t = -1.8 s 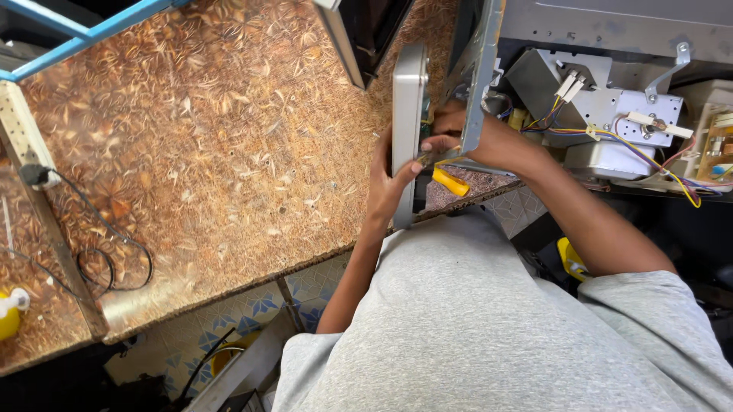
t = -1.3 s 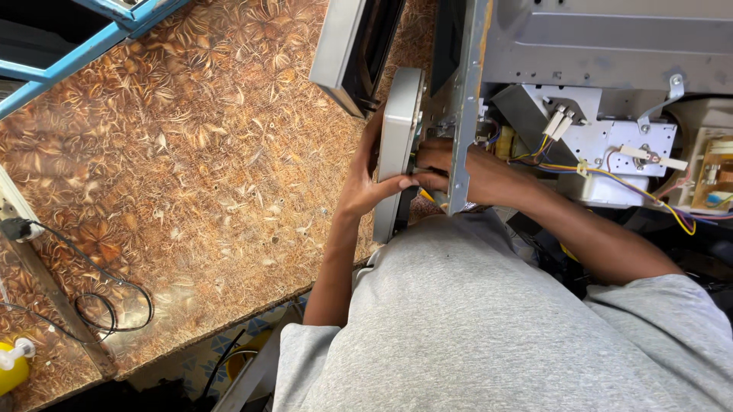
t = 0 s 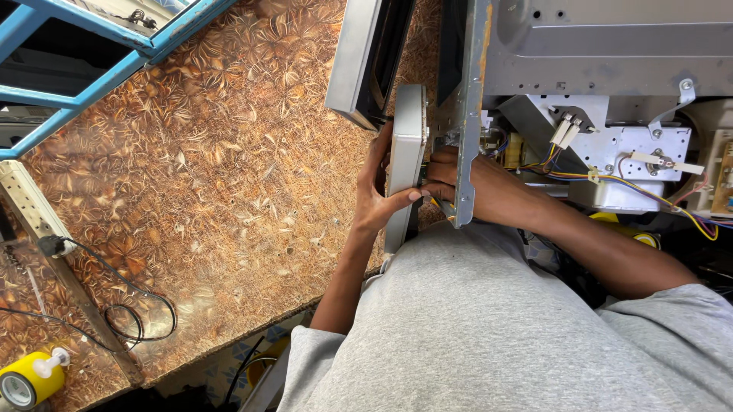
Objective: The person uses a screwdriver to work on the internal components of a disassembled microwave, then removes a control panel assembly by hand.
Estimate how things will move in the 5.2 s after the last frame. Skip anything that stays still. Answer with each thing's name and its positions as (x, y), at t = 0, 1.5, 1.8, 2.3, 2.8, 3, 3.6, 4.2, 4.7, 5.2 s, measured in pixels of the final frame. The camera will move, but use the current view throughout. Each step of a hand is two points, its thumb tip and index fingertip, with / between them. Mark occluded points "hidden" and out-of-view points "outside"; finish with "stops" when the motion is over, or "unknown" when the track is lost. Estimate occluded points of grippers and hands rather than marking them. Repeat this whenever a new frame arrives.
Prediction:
grey microwave control panel: (408, 154) (404, 142) (410, 151) (447, 163) (437, 153) stops
left hand: (425, 197)/(388, 122) (420, 201)/(389, 122) (421, 213)/(394, 137) (468, 212)/(425, 127) (460, 189)/(415, 123) (457, 186)/(412, 121) (460, 184)/(412, 121) (460, 183)/(410, 124) (452, 184)/(407, 126) (458, 183)/(412, 127)
right hand: (422, 189)/(417, 183) (493, 211)/(483, 201) (474, 210)/(471, 207) (455, 197)/(464, 206) (455, 184)/(461, 196) (452, 183)/(437, 191) (455, 181)/(460, 198) (458, 184)/(466, 199) (455, 180)/(474, 196) (458, 183)/(453, 201)

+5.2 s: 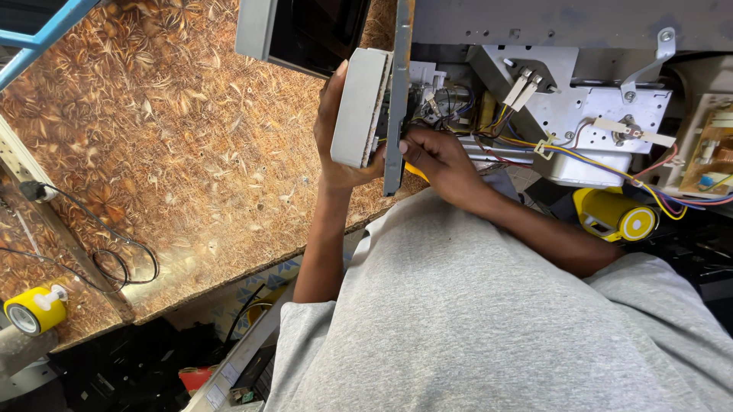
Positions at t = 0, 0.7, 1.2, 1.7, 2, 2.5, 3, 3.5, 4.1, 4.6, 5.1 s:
grey microwave control panel: (362, 110) (359, 110) (360, 110) (359, 112) (360, 112) (361, 116) (356, 113) (353, 112) (356, 114) (352, 111) (346, 108)
left hand: (393, 144)/(338, 76) (387, 154)/(336, 73) (387, 149)/(335, 78) (388, 153)/(337, 80) (387, 151)/(339, 81) (391, 155)/(340, 79) (384, 154)/(334, 80) (384, 156)/(331, 79) (379, 176)/(335, 79) (378, 170)/(327, 78) (375, 165)/(323, 76)
right hand: (399, 143)/(398, 164) (401, 153)/(413, 154) (400, 152)/(418, 157) (401, 155)/(416, 159) (406, 151)/(414, 154) (406, 153)/(424, 158) (401, 157)/(419, 157) (397, 151)/(396, 155) (395, 153)/(398, 163) (392, 152)/(388, 160) (390, 150)/(382, 159)

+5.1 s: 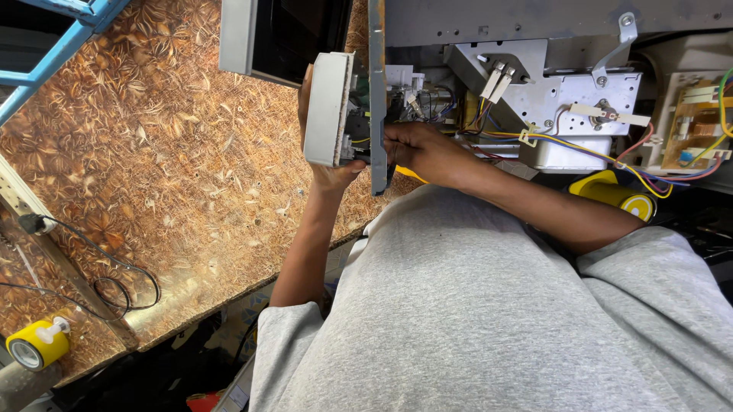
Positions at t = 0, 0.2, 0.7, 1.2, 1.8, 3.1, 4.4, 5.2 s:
grey microwave control panel: (330, 111) (333, 106) (330, 116) (326, 123) (317, 126) (344, 139) (342, 130) (347, 130)
white wire connector: hidden hidden (382, 147) (382, 147) (405, 147) (425, 158) (404, 100) (406, 96)
left hand: (362, 165)/(305, 83) (362, 165)/(309, 75) (355, 128)/(309, 56) (343, 110)/(311, 60) (324, 102)/(311, 62) (338, 113)/(346, 93) (359, 132)/(327, 62) (352, 112)/(338, 77)
right hand: (378, 151)/(371, 160) (383, 147)/(401, 157) (384, 162)/(375, 138) (379, 156)/(379, 153) (394, 153)/(394, 141) (412, 159)/(414, 151) (401, 112)/(400, 123) (407, 106)/(402, 123)

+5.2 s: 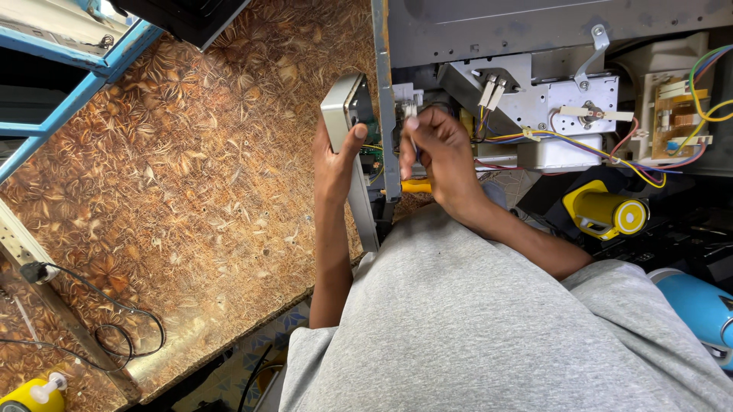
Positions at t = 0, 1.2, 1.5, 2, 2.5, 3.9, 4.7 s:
grey microwave control panel: (355, 149) (359, 157) (357, 154) (355, 164) (358, 165) (359, 174) (344, 163)
white wire connector: (410, 112) (429, 207) (391, 200) stops
left hand: (361, 131)/(344, 103) (351, 156)/(345, 127) (342, 141)/(346, 126) (345, 133)/(351, 116) (362, 132)/(357, 101) (364, 133)/(368, 114) (329, 133)/(338, 114)
right hand: (412, 120)/(409, 136) (421, 186)/(422, 207) (407, 166)/(398, 153) (367, 156)/(359, 142) (374, 147)/(385, 152) (375, 153)/(377, 155) (399, 167)/(379, 158)

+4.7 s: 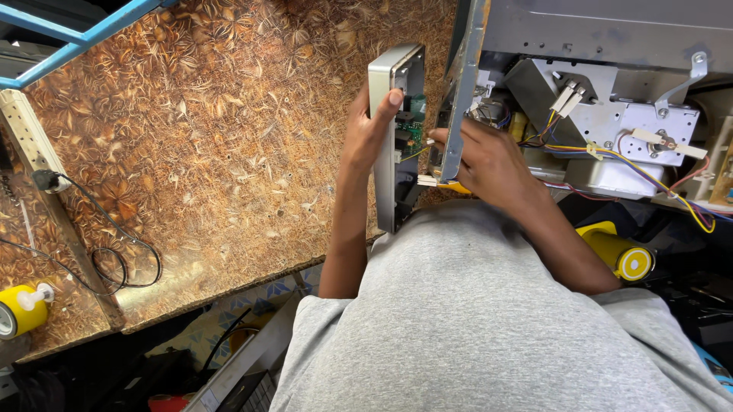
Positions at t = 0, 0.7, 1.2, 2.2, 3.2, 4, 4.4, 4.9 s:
grey microwave control panel: (397, 134) (409, 117) (411, 112) (420, 105) (329, 131) (338, 226) (428, 205) outside
left hand: (396, 98)/(401, 85) (435, 81)/(392, 22) (435, 85)/(381, 23) (448, 77)/(387, 14) (244, 107)/(284, 67) (240, 251)/(320, 168) (342, 170)/(385, 126) outside
right hand: (449, 152)/(433, 138) (416, 154)/(430, 153) (420, 141)/(436, 153) (426, 136)/(445, 155) (440, 159)/(431, 134) (456, 276)/(415, 191) (498, 274)/(480, 187) outside

